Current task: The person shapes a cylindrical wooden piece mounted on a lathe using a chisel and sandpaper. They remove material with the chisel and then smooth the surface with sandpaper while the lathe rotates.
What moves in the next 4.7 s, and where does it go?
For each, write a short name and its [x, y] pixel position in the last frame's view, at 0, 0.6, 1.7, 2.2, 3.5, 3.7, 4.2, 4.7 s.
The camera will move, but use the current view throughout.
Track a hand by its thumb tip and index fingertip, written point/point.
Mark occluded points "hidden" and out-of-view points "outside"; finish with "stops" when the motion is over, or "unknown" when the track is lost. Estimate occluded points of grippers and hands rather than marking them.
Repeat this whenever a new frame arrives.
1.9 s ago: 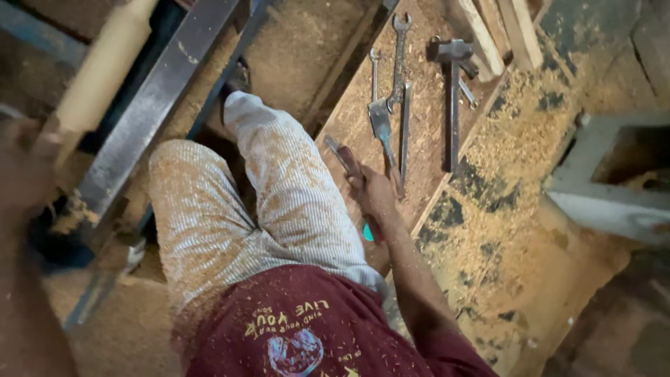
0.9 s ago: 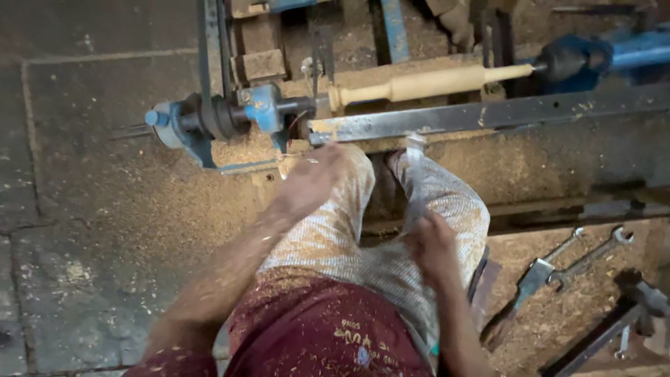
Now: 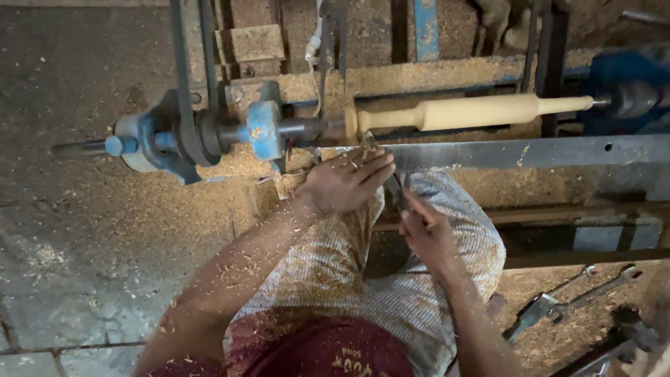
flat steel chisel: [401, 195] [381, 207] [394, 210] [400, 203] [401, 200] [400, 199] [397, 199] [362, 209]
left hand: [374, 180]/[392, 165] [378, 179]/[384, 166] [370, 202]/[385, 171] [368, 200]/[393, 170] [370, 191]/[392, 168] [371, 196]/[393, 171] [370, 200]/[390, 175] [370, 195]/[374, 173]
right hand: [406, 215]/[404, 192] [380, 223]/[384, 198] [397, 220]/[397, 203] [407, 217]/[404, 200] [407, 214]/[405, 190] [406, 215]/[402, 190] [399, 219]/[399, 194] [356, 228]/[369, 200]

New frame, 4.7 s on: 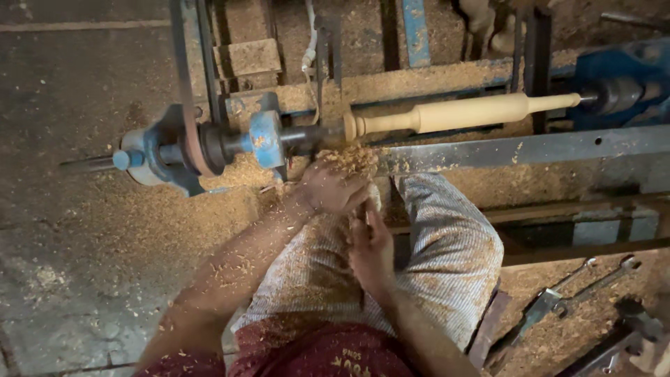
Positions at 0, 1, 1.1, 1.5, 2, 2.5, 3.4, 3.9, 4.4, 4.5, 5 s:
flat steel chisel: [362, 207] [341, 215] [339, 214] [347, 212] [375, 205] [391, 198] [387, 196] [352, 212] [339, 214] [339, 215] [365, 209]
left hand: [370, 194]/[372, 174] [365, 182]/[369, 166] [364, 181]/[369, 161] [369, 183]/[372, 166] [376, 185]/[379, 163] [375, 196]/[383, 163] [376, 193]/[383, 165] [368, 186]/[371, 164] [365, 185]/[363, 166] [365, 186]/[363, 167] [369, 189]/[371, 167]
right hand: [357, 226]/[368, 200] [345, 211]/[345, 194] [343, 211]/[340, 197] [352, 212]/[354, 192] [379, 214]/[378, 193] [399, 209]/[395, 190] [394, 210]/[392, 189] [352, 219]/[358, 197] [340, 218]/[344, 198] [340, 217]/[342, 199] [367, 218]/[369, 194]

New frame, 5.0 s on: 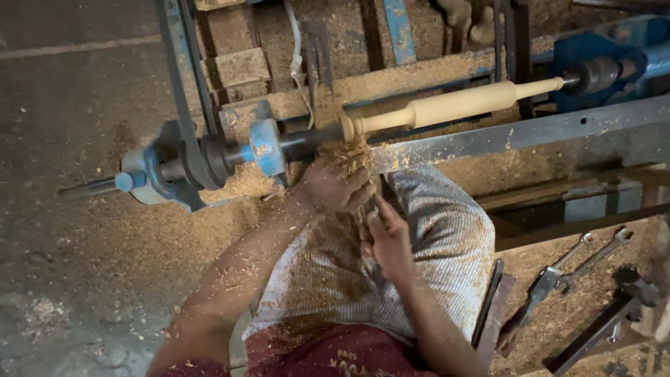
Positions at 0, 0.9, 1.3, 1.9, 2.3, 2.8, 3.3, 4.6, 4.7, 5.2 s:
flat steel chisel: [368, 206] [394, 190] [394, 191] [390, 190] [383, 193] [364, 206] [345, 217] [390, 192] stops
left hand: [372, 186]/[372, 165] [369, 197]/[374, 168] [369, 196]/[386, 164] [373, 196]/[387, 168] [372, 197]/[382, 169] [370, 192]/[375, 169] [363, 194]/[369, 171] [378, 174]/[385, 163] [382, 171]/[387, 160] [369, 184]/[387, 165]
right hand: [371, 215]/[371, 191] [406, 203]/[400, 185] [399, 202]/[394, 202] [397, 199]/[395, 180] [390, 207]/[388, 184] [360, 211]/[361, 188] [345, 213]/[341, 200] [396, 204]/[393, 182] stops

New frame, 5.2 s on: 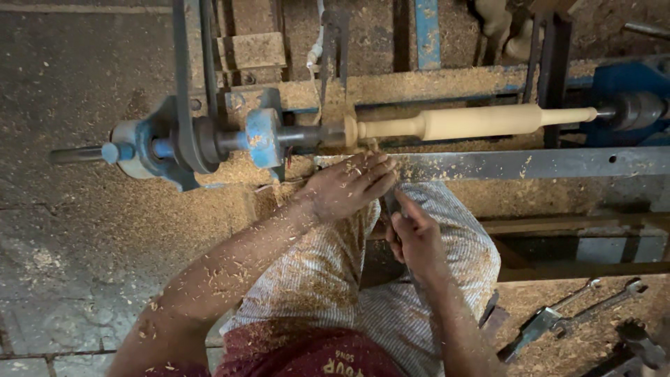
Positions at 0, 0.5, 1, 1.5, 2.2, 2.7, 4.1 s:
flat steel chisel: [393, 201] [391, 202] [392, 201] [405, 200] [415, 202] [408, 202] [397, 202]
left hand: [372, 189]/[394, 173] [368, 191]/[393, 174] [370, 187]/[397, 170] [379, 185]/[408, 170] [379, 188]/[412, 172] [378, 189]/[410, 171] [390, 193]/[387, 173]
right hand: [396, 216]/[396, 191] [399, 215]/[398, 191] [399, 214]/[399, 189] [412, 213]/[411, 190] [421, 214]/[419, 192] [416, 215]/[414, 190] [401, 217]/[400, 193]

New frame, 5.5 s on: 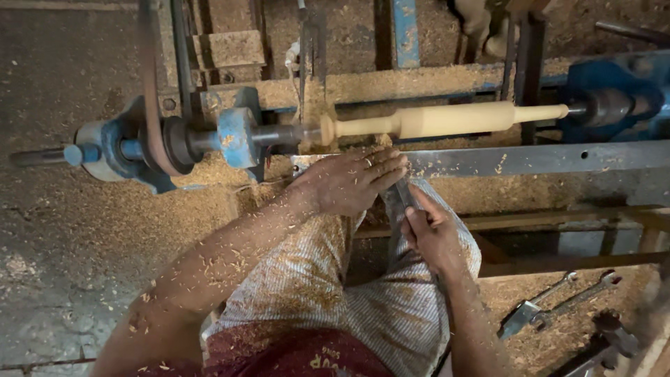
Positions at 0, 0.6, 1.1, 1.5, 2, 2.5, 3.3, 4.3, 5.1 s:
flat steel chisel: [404, 196] [395, 196] [389, 198] [387, 199] [384, 199] [383, 199] [381, 198] [387, 196] [395, 194]
left hand: [378, 196]/[400, 168] [375, 191]/[390, 170] [380, 197]/[378, 172] [382, 194]/[370, 174] [381, 190]/[373, 169] [382, 189]/[375, 164] [381, 186]/[375, 163] [374, 191]/[381, 162] [369, 188]/[396, 166]
right hand: [409, 212]/[409, 189] [400, 212]/[400, 188] [396, 212]/[393, 188] [392, 214]/[392, 189] [388, 213]/[386, 188] [385, 213]/[384, 188] [385, 212]/[383, 187] [391, 210]/[392, 188] [400, 209]/[401, 185]

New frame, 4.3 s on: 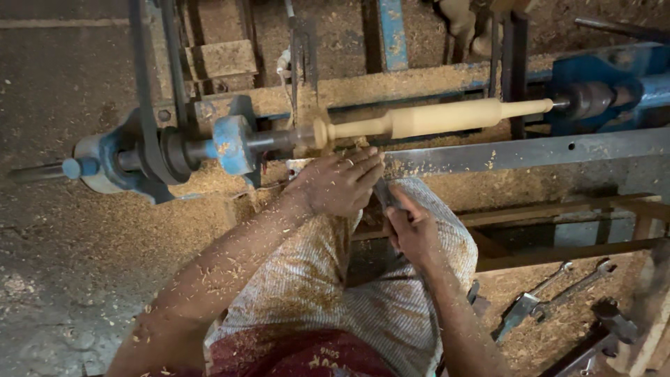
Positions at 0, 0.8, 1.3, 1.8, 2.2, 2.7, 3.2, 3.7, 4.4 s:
flat steel chisel: [384, 197] [392, 194] [397, 194] [399, 194] [394, 194] [388, 195] stops
left hand: [371, 192]/[377, 163] [366, 189]/[392, 166] [368, 188]/[394, 167] [366, 183]/[397, 166] [370, 188]/[390, 167] [374, 192]/[384, 164] [372, 195]/[374, 161] [372, 189]/[377, 167] [348, 197]/[362, 178]
right hand: [390, 210]/[390, 189] [398, 209]/[398, 185] [401, 209]/[401, 187] [404, 209]/[402, 187] [400, 208]/[398, 186] [396, 209]/[395, 186] [387, 209]/[386, 186] [377, 216]/[380, 191] [390, 213]/[385, 187]

